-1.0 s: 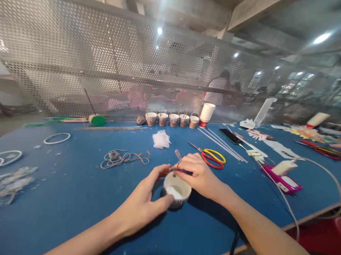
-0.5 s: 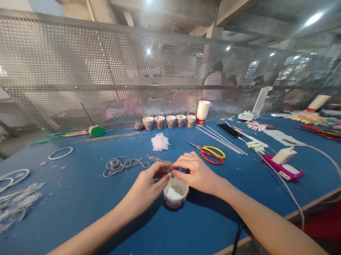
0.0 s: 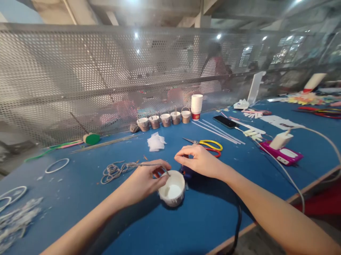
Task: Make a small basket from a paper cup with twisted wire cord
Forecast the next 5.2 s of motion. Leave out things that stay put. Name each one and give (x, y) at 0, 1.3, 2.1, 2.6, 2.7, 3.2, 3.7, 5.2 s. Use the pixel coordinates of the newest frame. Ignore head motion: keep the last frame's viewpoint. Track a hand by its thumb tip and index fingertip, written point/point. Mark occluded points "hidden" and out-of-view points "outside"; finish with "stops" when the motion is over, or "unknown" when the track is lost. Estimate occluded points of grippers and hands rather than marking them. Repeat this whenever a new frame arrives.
cord-wrapped paper cup basket: (173, 189) (172, 196) (173, 203) (172, 200) (173, 197) (173, 196) (173, 196) (171, 199)
short twisted wire cord: (150, 165) (132, 179) (148, 200) (133, 182) (133, 185) (129, 192) (130, 191) (130, 199)
blue hot glue gun: (186, 172) (186, 172) (186, 172) (186, 172) (186, 172) (186, 172) (189, 170) (187, 182)
left hand: (167, 174)/(171, 173) (165, 179)/(167, 185) (162, 182)/(160, 188) (162, 180)/(163, 185) (163, 180)/(166, 184) (162, 181)/(165, 184) (162, 183)/(164, 185) (161, 185)/(164, 186)
right hand: (176, 159)/(175, 164) (172, 177)/(169, 180) (163, 176)/(158, 184) (166, 175)/(161, 170) (171, 172)/(165, 168) (184, 161)/(182, 163) (201, 177)/(195, 174) (187, 199)/(197, 221)

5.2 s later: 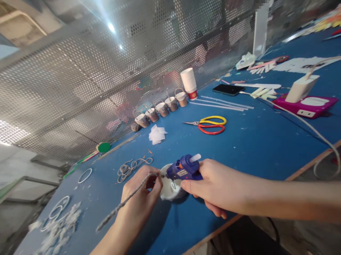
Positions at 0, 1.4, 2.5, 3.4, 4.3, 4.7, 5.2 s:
right hand: (185, 185)/(198, 204) (183, 185)/(193, 196) (184, 187)/(192, 196) (184, 187)/(194, 200) (182, 184)/(194, 195) stops

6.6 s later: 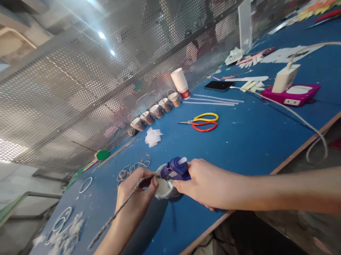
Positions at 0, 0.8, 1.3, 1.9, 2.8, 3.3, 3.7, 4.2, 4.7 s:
short twisted wire cord: (124, 204) (122, 199) (121, 197) (121, 196) (123, 199) stops
right hand: (178, 184)/(189, 194) (176, 182)/(193, 195) (176, 183)/(191, 195) (178, 185)/(188, 193) (178, 189)/(195, 202) (177, 187)/(194, 202) (176, 188)/(193, 203) (177, 187)/(191, 199) (176, 188)/(190, 201)

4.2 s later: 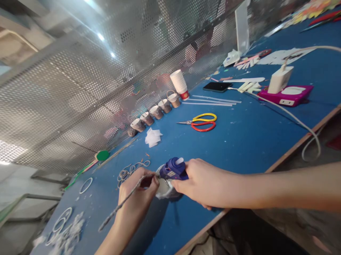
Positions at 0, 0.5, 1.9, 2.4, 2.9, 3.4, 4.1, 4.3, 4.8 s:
short twisted wire cord: (127, 198) (125, 197) (138, 186) (130, 186) (132, 181) (130, 174) (150, 166) (149, 165) (141, 195)
blue hot glue gun: (174, 169) (175, 170) (168, 146) (166, 148) (168, 153) (168, 157) (167, 156) (168, 157) (177, 145)
left hand: (155, 178)/(157, 181) (157, 177)/(158, 180) (156, 178)/(160, 181) (158, 180)/(161, 183) (153, 182)/(157, 182) (155, 183)/(158, 179) (155, 186)/(157, 179) (154, 181)/(156, 178) (151, 184)/(158, 180)
right hand: (176, 185)/(190, 196) (175, 186)/(190, 198) (169, 162)/(173, 163) (166, 164)/(167, 164) (165, 171)/(167, 170) (164, 173)/(169, 172) (164, 171)/(167, 170) (163, 172)/(167, 171) (171, 161)/(181, 167)

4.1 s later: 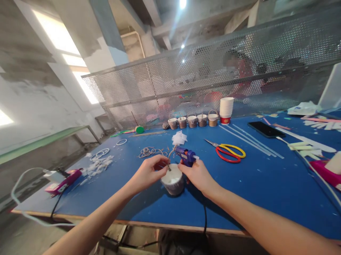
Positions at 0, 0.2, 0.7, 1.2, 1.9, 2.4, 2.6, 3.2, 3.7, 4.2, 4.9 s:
short twisted wire cord: (170, 154) (171, 153) (156, 167) (150, 177) (147, 182) (145, 182) (144, 181) (145, 184) (143, 183) (140, 178) (144, 170)
blue hot glue gun: (185, 155) (186, 156) (198, 152) (189, 160) (187, 155) (185, 153) (185, 152) (185, 152) (185, 154) (183, 158) (196, 156)
right hand: (178, 164)/(180, 164) (177, 164)/(179, 165) (188, 159)/(192, 168) (185, 168)/(190, 176) (184, 164)/(194, 172) (183, 162)/(196, 169) (182, 161)/(196, 168) (183, 162)/(196, 168) (185, 165)/(199, 172) (184, 166)/(190, 172) (192, 165)/(210, 179)

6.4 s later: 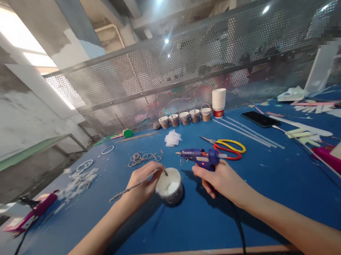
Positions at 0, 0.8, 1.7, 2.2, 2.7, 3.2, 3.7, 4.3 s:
cord-wrapped paper cup basket: (170, 186) (167, 188) (166, 186) (166, 187) (161, 192) (163, 191) (165, 188) (168, 187)
short twisted wire cord: (137, 184) (138, 183) (148, 181) (153, 180) (159, 173) (179, 175) (176, 186) (179, 176)
blue hot glue gun: (201, 157) (180, 162) (194, 152) (170, 160) stops
right hand: (192, 167)/(198, 179) (172, 173)/(175, 172) (194, 154)/(198, 157) (198, 149)/(201, 150) (160, 173)/(156, 177) (161, 172)/(161, 173) (164, 175)/(163, 168) (160, 173)/(166, 184)

